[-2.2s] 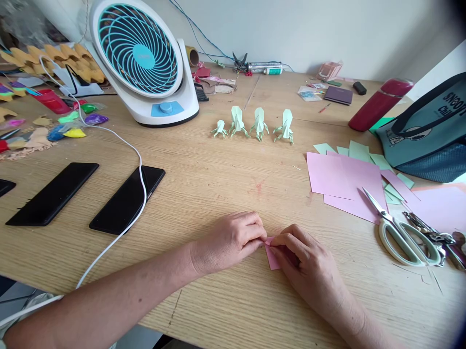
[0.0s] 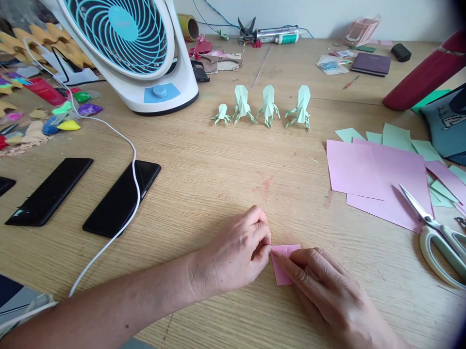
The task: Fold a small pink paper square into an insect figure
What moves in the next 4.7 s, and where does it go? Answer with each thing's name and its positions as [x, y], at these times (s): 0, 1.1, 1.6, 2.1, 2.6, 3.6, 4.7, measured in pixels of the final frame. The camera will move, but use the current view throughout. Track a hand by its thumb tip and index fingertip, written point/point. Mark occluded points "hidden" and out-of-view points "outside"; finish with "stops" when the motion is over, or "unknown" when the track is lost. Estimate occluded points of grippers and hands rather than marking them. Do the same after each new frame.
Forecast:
left hand: [262, 244]/[267, 252] [258, 242]/[263, 249] [256, 242]/[265, 249] [258, 241]/[266, 247] [259, 240]/[268, 247] [262, 241]/[270, 249] [275, 247]/[269, 248]
right hand: [300, 281]/[271, 260] [291, 277]/[267, 252] [284, 272]/[266, 254] [284, 274]/[268, 263] [284, 273]/[269, 254] [290, 278]/[269, 255] [300, 283]/[270, 259]

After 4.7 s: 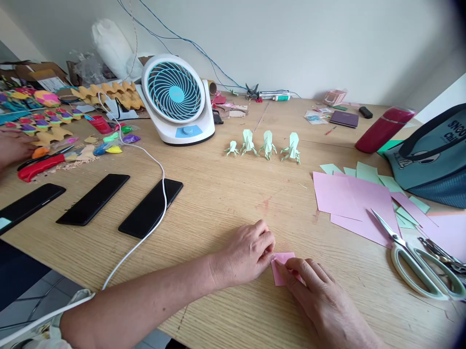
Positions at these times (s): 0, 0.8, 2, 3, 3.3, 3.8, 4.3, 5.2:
small folded pink paper: [281, 268] [280, 267] [281, 270] [281, 270] [280, 269] [282, 271] [280, 272] [277, 279]
left hand: [274, 254]/[269, 254] [269, 246]/[269, 254] [276, 254]/[271, 253] [271, 256]/[273, 259] [267, 266]/[274, 257] [271, 269]/[278, 253] [267, 270]/[278, 256] [282, 277]/[280, 254]
right hand: [294, 284]/[270, 262] [296, 280]/[275, 266] [291, 273]/[275, 260] [291, 279]/[271, 261] [290, 280]/[273, 261] [292, 277]/[275, 258] [292, 278]/[275, 259] [286, 282]/[270, 267]

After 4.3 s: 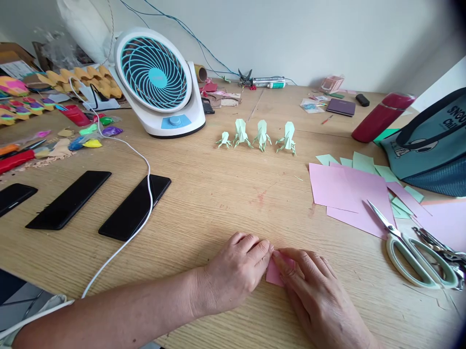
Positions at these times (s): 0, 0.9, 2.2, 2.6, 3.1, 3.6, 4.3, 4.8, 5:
small folded pink paper: [275, 269] [272, 278] [268, 267] [266, 255] [270, 263] [266, 262] [265, 271] [267, 269] [269, 269]
left hand: [262, 268]/[273, 253] [277, 276]/[276, 251] [278, 286]/[278, 242] [259, 258]/[271, 244] [266, 263]/[277, 267] [258, 266]/[284, 261] [269, 298]/[288, 272] [269, 278]/[276, 264] [271, 276]/[274, 264]
right hand: [288, 276]/[270, 257] [281, 280]/[264, 266] [281, 274]/[270, 268] [285, 264]/[280, 255] [287, 260]/[279, 241] [285, 261]/[278, 252] [287, 259]/[281, 258] [290, 260]/[283, 260] [292, 257]/[284, 258]

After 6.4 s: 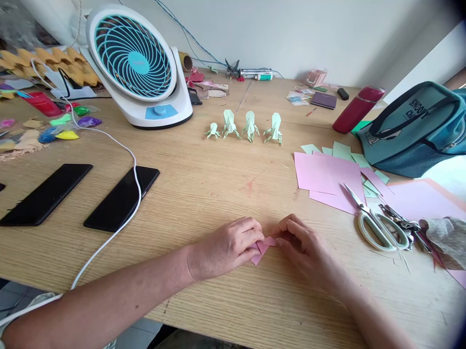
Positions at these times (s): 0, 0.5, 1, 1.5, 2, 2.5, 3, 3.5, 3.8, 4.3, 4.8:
small folded pink paper: [261, 248] [261, 253] [259, 255] [258, 239] [258, 239] [260, 241] [264, 247] [266, 248] [266, 247] [270, 249] [270, 248]
left hand: [260, 250]/[262, 251] [269, 247]/[266, 247] [263, 248]/[262, 250] [260, 254]/[265, 252] [256, 259]/[264, 252] [259, 251]/[262, 259] [266, 249]/[267, 251] [268, 247]/[265, 251] [266, 245]/[262, 252] stops
right hand: [277, 238]/[274, 243] [272, 244]/[276, 248] [272, 245]/[267, 249] [280, 260]/[269, 264] [278, 263]/[271, 265] [274, 254]/[274, 266] [274, 251]/[273, 260] [275, 248]/[277, 261] [273, 247]/[276, 258] [294, 279]/[273, 259] [292, 275]/[271, 254]

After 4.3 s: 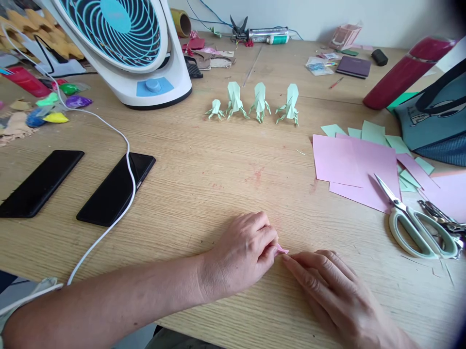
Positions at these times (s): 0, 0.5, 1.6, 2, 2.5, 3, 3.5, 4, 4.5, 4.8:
small folded pink paper: [280, 250] [280, 250] [278, 248] [275, 246] [277, 249] [269, 242] stops
left hand: [277, 245]/[272, 252] [274, 243]/[272, 251] [271, 242]/[271, 248] [269, 243]/[267, 246] [270, 242]/[269, 246] [268, 238]/[277, 239] [267, 237]/[275, 239] [266, 238]/[277, 240] stops
right hand: [308, 287]/[283, 264] [305, 282]/[281, 258] [298, 277]/[278, 252] [297, 276]/[279, 256] [297, 276]/[276, 256] [291, 271]/[274, 254] [289, 269]/[273, 251] stops

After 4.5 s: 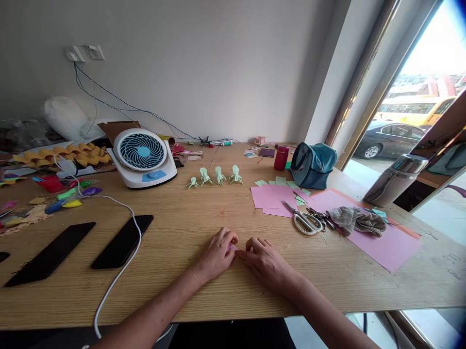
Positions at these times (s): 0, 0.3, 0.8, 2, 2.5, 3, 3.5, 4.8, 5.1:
small folded pink paper: [232, 248] [234, 248] [233, 248] [233, 250] [233, 249] [233, 250] [232, 252] [239, 221] [240, 221]
left hand: [231, 247]/[238, 245] [231, 248]/[239, 245] [231, 248]/[237, 245] [229, 249]/[237, 243] [230, 248]/[238, 243] [232, 249]/[241, 241] [229, 247]/[237, 244] [243, 214]/[236, 221] [244, 217]/[238, 224]
right hand: [245, 260]/[234, 254] [246, 260]/[234, 253] [247, 260]/[234, 253] [246, 262]/[234, 256] [246, 261]/[233, 255] [246, 260]/[235, 256] [252, 263]/[237, 255] [241, 213]/[241, 218] [240, 214]/[240, 221]

